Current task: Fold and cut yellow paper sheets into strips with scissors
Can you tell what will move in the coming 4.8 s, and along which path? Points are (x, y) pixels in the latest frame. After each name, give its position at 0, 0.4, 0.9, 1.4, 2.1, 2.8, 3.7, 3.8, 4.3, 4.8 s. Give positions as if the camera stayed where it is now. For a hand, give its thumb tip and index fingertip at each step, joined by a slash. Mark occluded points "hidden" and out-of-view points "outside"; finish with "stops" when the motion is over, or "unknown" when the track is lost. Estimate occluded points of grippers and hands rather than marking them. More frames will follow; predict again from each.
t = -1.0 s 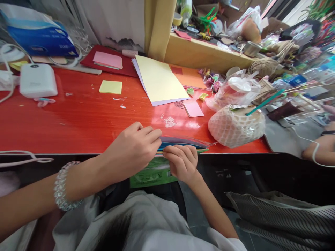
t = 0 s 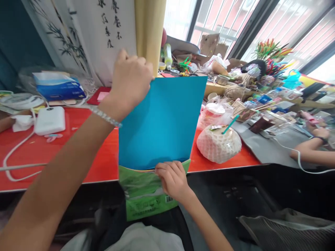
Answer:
green plastic pack of colored paper: (151, 191) (152, 179) (151, 175) (149, 172) (147, 199) (145, 198) stops
teal paper sheet: (159, 123) (151, 104) (151, 111) (155, 111) stops
left hand: (150, 73)/(144, 76) (142, 64)/(137, 68) (151, 81)/(147, 84) (174, 86)/(172, 88) (146, 180)/(145, 182) (149, 179)/(144, 175) (149, 175)/(143, 177) stops

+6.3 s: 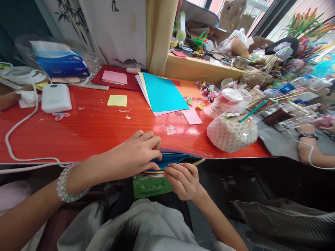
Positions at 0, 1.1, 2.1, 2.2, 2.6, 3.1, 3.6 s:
left hand: (158, 164)/(155, 160) (159, 165)/(155, 161) (159, 163)/(155, 161) (160, 166)/(154, 161) (157, 159)/(150, 162) (154, 159)/(150, 163) (151, 153)/(152, 158)
right hand: (170, 177)/(165, 178) (169, 176)/(165, 178) (170, 176)/(165, 178) (169, 176)/(165, 178) (168, 176)/(164, 178) (169, 176)/(164, 178) (170, 168)/(163, 169)

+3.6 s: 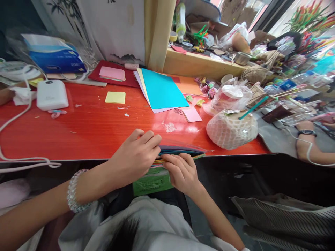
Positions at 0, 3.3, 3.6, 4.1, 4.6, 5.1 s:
green plastic pack of colored paper: (155, 176) (163, 158) (171, 163) (161, 175) stops
left hand: (149, 151)/(151, 155) (200, 86)/(194, 91) (187, 128)/(180, 133) (156, 159)/(157, 146) (154, 149)/(156, 148) (157, 147)/(157, 146)
right hand: (169, 166)/(162, 166) (169, 162)/(165, 161) (188, 157)/(180, 156) (175, 161)/(166, 157) (172, 165)/(168, 168) (171, 169)/(168, 172)

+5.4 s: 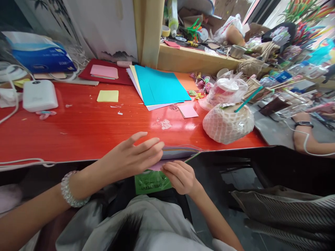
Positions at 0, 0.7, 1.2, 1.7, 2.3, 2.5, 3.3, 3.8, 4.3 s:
pale mint paper sheet: hidden hidden hidden hidden hidden hidden (174, 157) (171, 157) (174, 149)
left hand: (150, 155)/(159, 152) (152, 164)/(154, 161) (149, 166)/(154, 162) (152, 164)/(154, 160) (151, 163)/(154, 162) (151, 164)/(154, 162) (154, 161)/(156, 161) (152, 161)/(150, 167) (153, 151)/(153, 154)
right hand: (166, 172)/(161, 174) (163, 170)/(159, 168) (162, 169)/(158, 168) (162, 169)/(158, 168) (162, 168)/(158, 168) (162, 168)/(158, 167) (162, 167)/(159, 167) (162, 171)/(157, 169) (165, 163)/(157, 165)

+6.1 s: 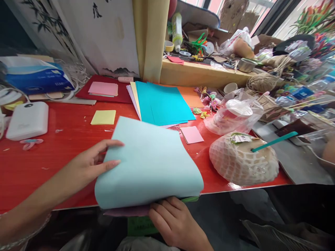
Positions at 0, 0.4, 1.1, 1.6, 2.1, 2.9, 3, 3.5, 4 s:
green plastic pack of colored paper: (144, 220) (143, 219) (144, 214) (142, 236) (143, 243) (144, 241) (144, 240) stops
pale mint paper sheet: (149, 164) (161, 116) (155, 106) (155, 112) stops
left hand: (116, 155)/(122, 148) (123, 108)/(129, 106) (144, 93)/(145, 85) (164, 189)/(170, 184) (131, 207)/(145, 207) (136, 209)/(141, 211) (133, 209)/(138, 214) (139, 215)/(142, 210) (138, 212)/(142, 210)
right hand: (155, 214)/(149, 215) (156, 211)/(150, 212) (154, 210)/(150, 212) (159, 219)/(150, 218) (160, 229)/(150, 223) (159, 221)/(152, 223) (159, 223)/(152, 223) (156, 233)/(151, 233) (158, 235)/(150, 226)

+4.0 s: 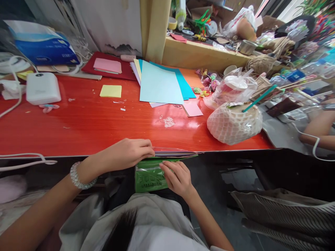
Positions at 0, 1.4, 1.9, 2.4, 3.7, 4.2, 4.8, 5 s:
left hand: (150, 155)/(152, 157) (151, 157)/(151, 154) (147, 155)/(154, 155) (149, 164)/(150, 156) (146, 154)/(155, 154) (149, 154)/(154, 154) stops
right hand: (165, 172)/(159, 166) (167, 168)/(161, 161) (166, 175)/(161, 170) (165, 179)/(161, 174) (164, 174)/(160, 166) stops

